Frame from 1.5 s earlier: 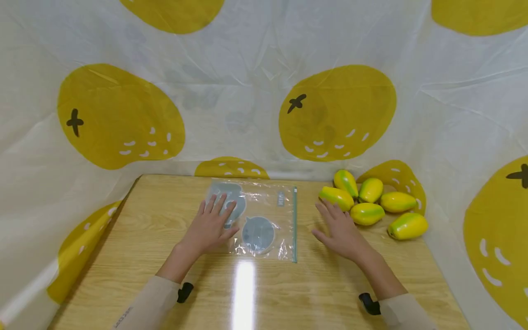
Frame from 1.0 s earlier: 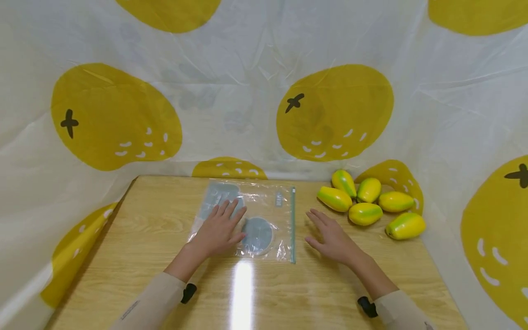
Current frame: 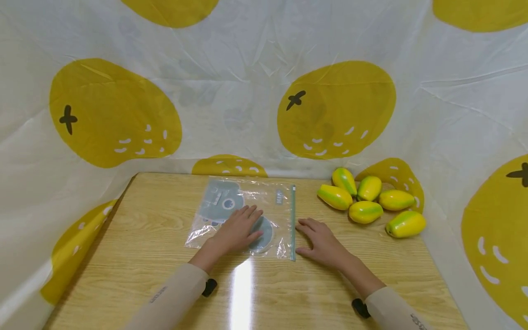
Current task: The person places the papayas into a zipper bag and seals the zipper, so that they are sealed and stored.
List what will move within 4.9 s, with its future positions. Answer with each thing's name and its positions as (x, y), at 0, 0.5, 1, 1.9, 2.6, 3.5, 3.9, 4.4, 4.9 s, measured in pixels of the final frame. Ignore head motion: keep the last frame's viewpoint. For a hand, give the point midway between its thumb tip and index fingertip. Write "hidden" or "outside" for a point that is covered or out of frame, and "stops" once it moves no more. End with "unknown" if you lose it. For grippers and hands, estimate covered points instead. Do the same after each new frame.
left hand: (267, 223) (274, 226) (273, 229) (281, 229) (293, 229) (292, 227) (289, 228) (285, 227) (287, 224)

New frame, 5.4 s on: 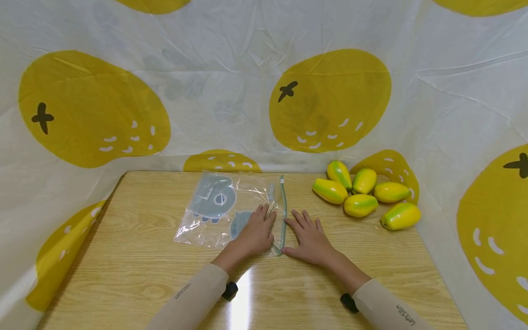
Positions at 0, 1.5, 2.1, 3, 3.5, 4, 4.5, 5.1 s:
right hand: (288, 235) (288, 235) (288, 235) (292, 236) (302, 233) (329, 216) (349, 201) (339, 193)

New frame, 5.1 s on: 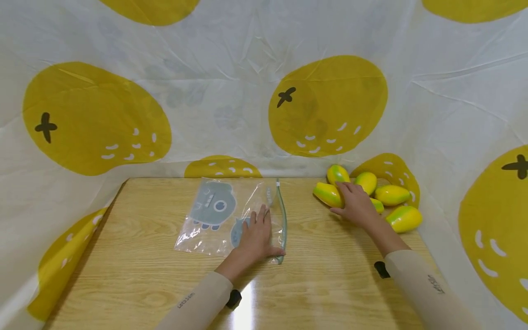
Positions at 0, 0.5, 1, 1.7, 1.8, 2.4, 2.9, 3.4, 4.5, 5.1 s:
yellow-green papaya: (329, 195) (328, 198) (324, 204) (302, 217) (298, 217) (289, 214) (283, 214) (278, 213) (267, 211) (260, 211)
right hand: (340, 197) (339, 200) (334, 205) (311, 218) (309, 218) (300, 214) (293, 214) (288, 212) (283, 211) (278, 214)

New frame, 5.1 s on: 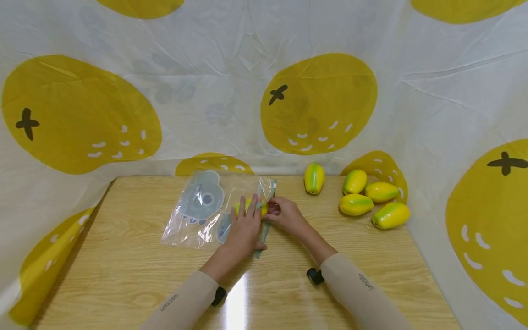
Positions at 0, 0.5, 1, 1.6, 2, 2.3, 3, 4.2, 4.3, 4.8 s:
yellow-green papaya: (314, 179) (314, 179) (314, 179) (314, 179) (314, 178) (314, 178) (316, 180) (301, 200) (298, 202) (281, 214)
right hand: (270, 212) (268, 209) (285, 206) (326, 175) (327, 176) (323, 178) (326, 181) (312, 202) (308, 205) (291, 214)

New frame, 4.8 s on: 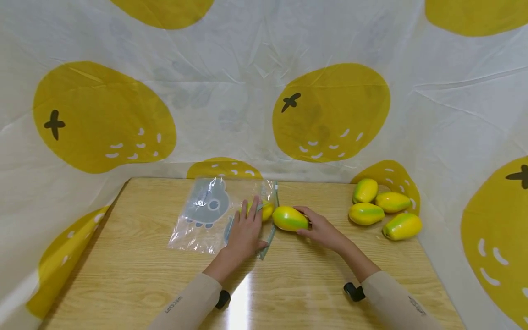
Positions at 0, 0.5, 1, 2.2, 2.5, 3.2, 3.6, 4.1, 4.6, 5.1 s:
yellow-green papaya: (290, 219) (284, 218) (278, 216) (259, 212) stops
right hand: (300, 220) (295, 218) (289, 216) (274, 215) (274, 213) (300, 211) (335, 206) (371, 206) (370, 212) (367, 216)

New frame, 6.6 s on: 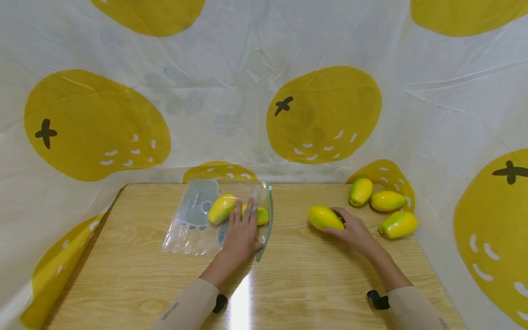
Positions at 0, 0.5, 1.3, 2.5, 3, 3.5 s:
yellow-green papaya: (326, 219) (304, 222) (286, 219) (266, 216) (258, 215) (253, 213)
right hand: (334, 219) (311, 221) (295, 218) (277, 216) (274, 213) (271, 214)

